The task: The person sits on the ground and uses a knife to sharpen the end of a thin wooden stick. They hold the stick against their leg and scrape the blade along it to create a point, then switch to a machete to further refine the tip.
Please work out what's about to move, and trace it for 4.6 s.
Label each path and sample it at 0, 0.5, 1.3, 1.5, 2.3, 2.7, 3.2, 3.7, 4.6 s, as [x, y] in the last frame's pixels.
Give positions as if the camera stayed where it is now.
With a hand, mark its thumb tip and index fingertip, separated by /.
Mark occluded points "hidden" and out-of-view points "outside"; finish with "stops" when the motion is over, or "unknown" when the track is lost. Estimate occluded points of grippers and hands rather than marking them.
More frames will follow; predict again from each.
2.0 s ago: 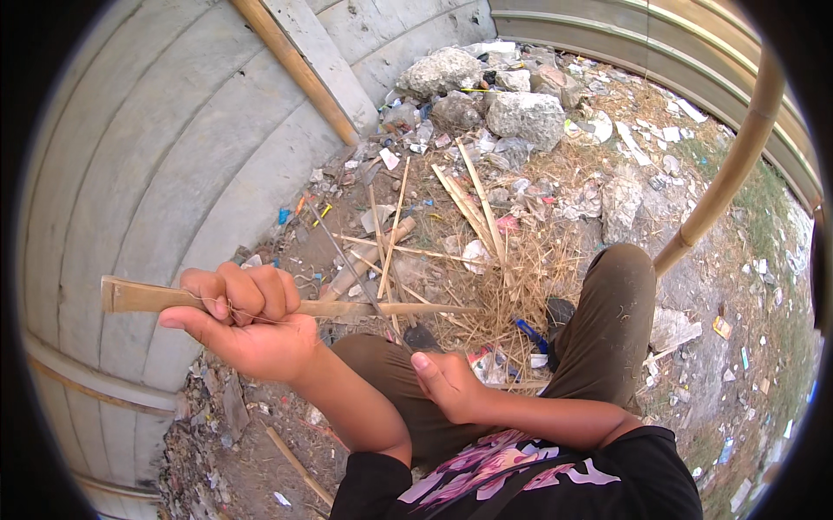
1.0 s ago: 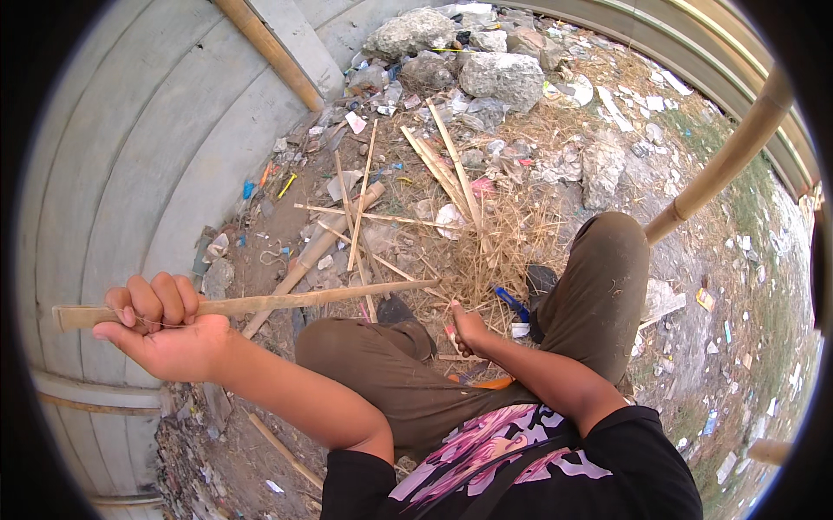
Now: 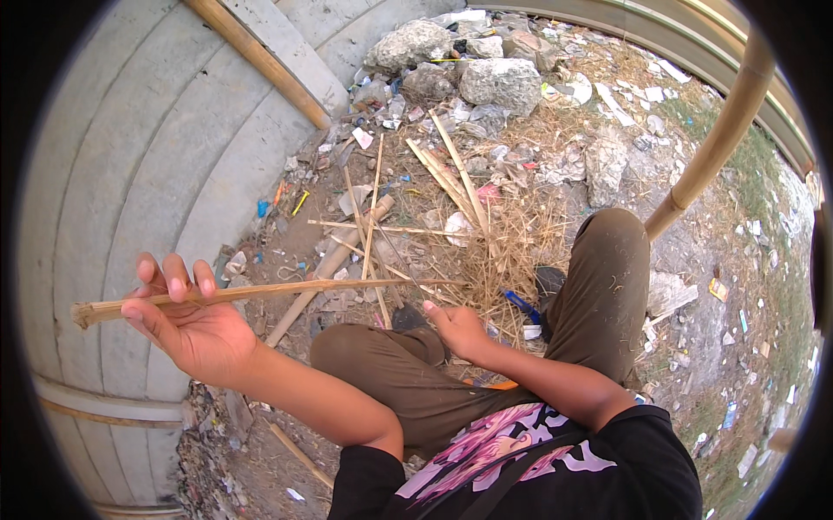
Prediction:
long thin bamboo strip: [267, 290] [270, 288] [258, 296] [266, 298] [277, 287] [284, 293] [268, 301] [224, 307] [223, 303]
machete with wooden handle: [406, 278] [346, 280] [367, 282] [357, 282] [315, 302] [328, 293] [385, 294] [378, 304] [422, 297]
left hand: [122, 324]/[146, 293] [123, 304]/[167, 270] [122, 310]/[163, 293] [123, 319]/[165, 297] [119, 315]/[151, 295] [112, 317]/[156, 300] [114, 317]/[155, 303] [119, 322]/[162, 308] [118, 307]/[158, 296]
right hand: [427, 305]/[445, 338] [400, 329]/[427, 364] [397, 314]/[427, 364] [406, 319]/[430, 366] [381, 337]/[409, 364] [393, 326]/[419, 361] [416, 324]/[437, 355] [418, 330]/[447, 354] [442, 335]/[457, 339]

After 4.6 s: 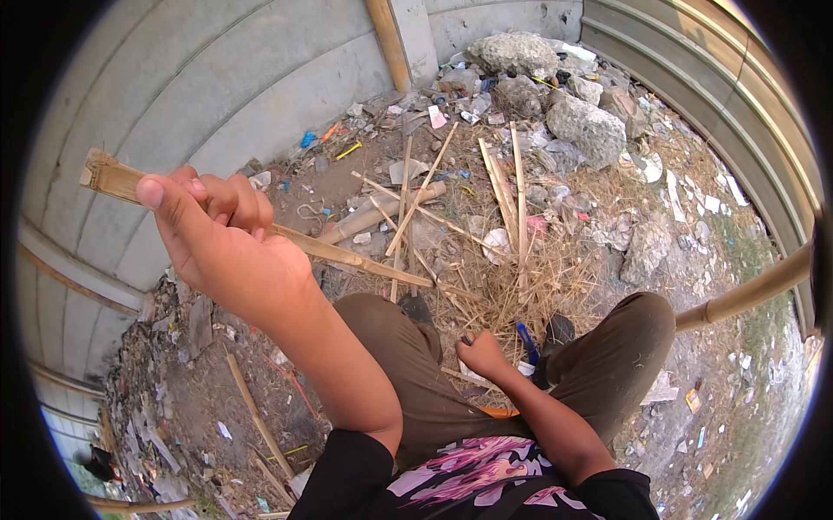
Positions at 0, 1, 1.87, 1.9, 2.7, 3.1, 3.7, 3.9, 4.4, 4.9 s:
long thin bamboo strip: [286, 237] [342, 229] [323, 236] [322, 235] [303, 239] [297, 234] [319, 203] [318, 196] [325, 189] [340, 189]
machete with wooden handle: [448, 299] [448, 248] [449, 300] [454, 298] [451, 298] [549, 257] [472, 279] [493, 189] [469, 267] [472, 320]
left hand: [134, 184]/[196, 191] [189, 140]/[214, 175] [158, 149]/[209, 184] [153, 153]/[207, 186] [135, 180]/[198, 195] [134, 175]/[198, 189] [165, 117]/[229, 148] [174, 103]/[235, 138] [200, 76]/[253, 124] [222, 55]/[274, 115]
right hand: [453, 343]/[464, 353] [459, 316]/[470, 332] [460, 334]/[468, 346] [461, 337]/[469, 349] [458, 338]/[468, 347] [465, 315]/[472, 329] [477, 325]/[490, 338] [475, 303]/[488, 318] [481, 309]/[508, 315] [473, 342]/[480, 353]

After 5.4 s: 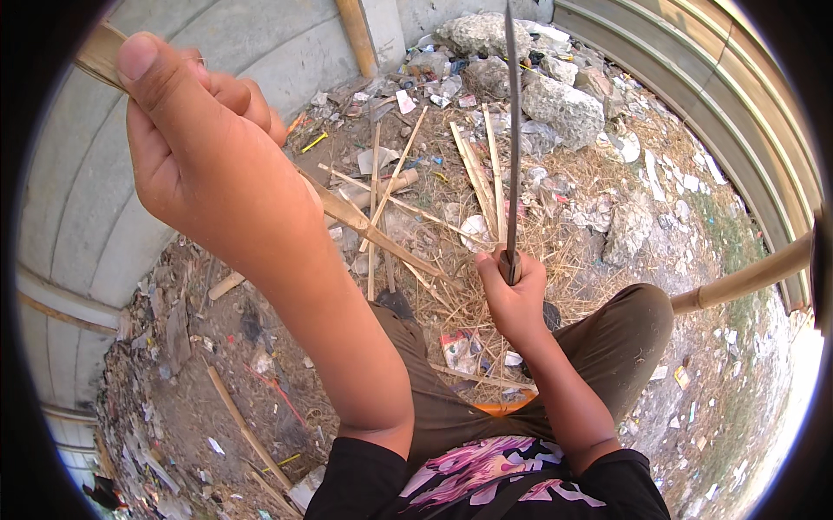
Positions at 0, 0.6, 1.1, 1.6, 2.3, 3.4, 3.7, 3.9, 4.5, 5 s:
long thin bamboo strip: [323, 199] [297, 193] [284, 181] [282, 186] [304, 190] [293, 200] [265, 202] [256, 204] [287, 365] [281, 298]
machete with wooden handle: [514, 162] [478, 207] [459, 307] [464, 298] [482, 308] [461, 277] [454, 295] [478, 313] [472, 330] [472, 330]
blue utility knife: [516, 333] [516, 333] [516, 333] [516, 333] [516, 333] [516, 333] [516, 333] [516, 333] [513, 325] [506, 313]
left hand: [139, 33]/[212, 95] [128, 51]/[199, 111] [121, 65]/[191, 107] [109, 82]/[175, 121] [103, 83]/[173, 116] [111, 97]/[167, 130] [110, 100]/[171, 134] [101, 142]/[163, 149] unknown
right hand: [479, 264]/[492, 290] [477, 274]/[504, 287] [463, 340]/[471, 343] [456, 334]/[467, 341] [471, 345]/[472, 352] [446, 312]/[457, 324] [449, 333]/[457, 344] [479, 346]/[488, 349] [504, 335]/[518, 324] [492, 310]/[503, 313]

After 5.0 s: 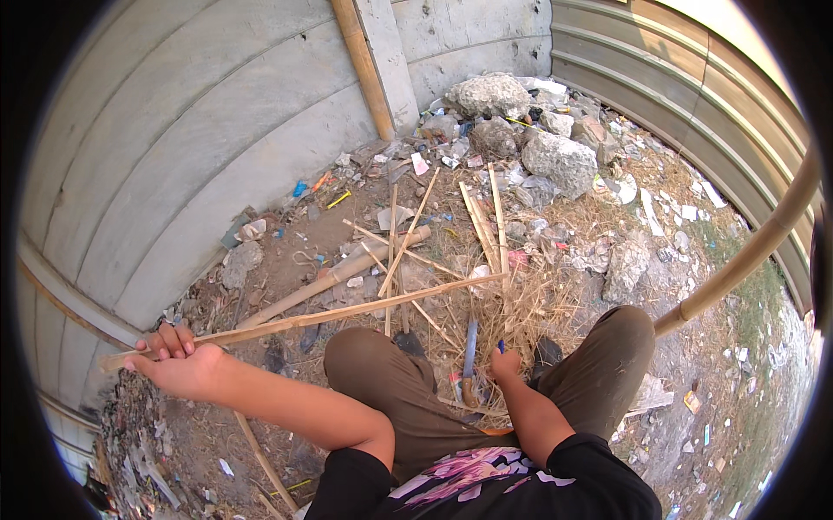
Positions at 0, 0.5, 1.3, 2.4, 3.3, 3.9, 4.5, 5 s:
long thin bamboo strip: [306, 320] [391, 298] [443, 302] [493, 281] [443, 263] [445, 264] [608, 279] [462, 287]
blue utility knife: [502, 351] [485, 299] [513, 237] [538, 196] [465, 306] [469, 306] [548, 196] [520, 245]
left hand: [123, 369]/[141, 347] [218, 402]/[228, 395] [337, 462]/[370, 457] [471, 315]/[478, 335] [434, 305]/[444, 330] [437, 310]/[444, 338] [537, 365]/[530, 395] [442, 349]/[450, 370]
right hand: [492, 352]/[504, 354] [487, 280]/[467, 278] [480, 226]/[467, 230] [511, 194]/[498, 201] [459, 310]/[471, 294] [461, 314]/[478, 293] [541, 201]/[544, 215] [503, 251]/[505, 255]

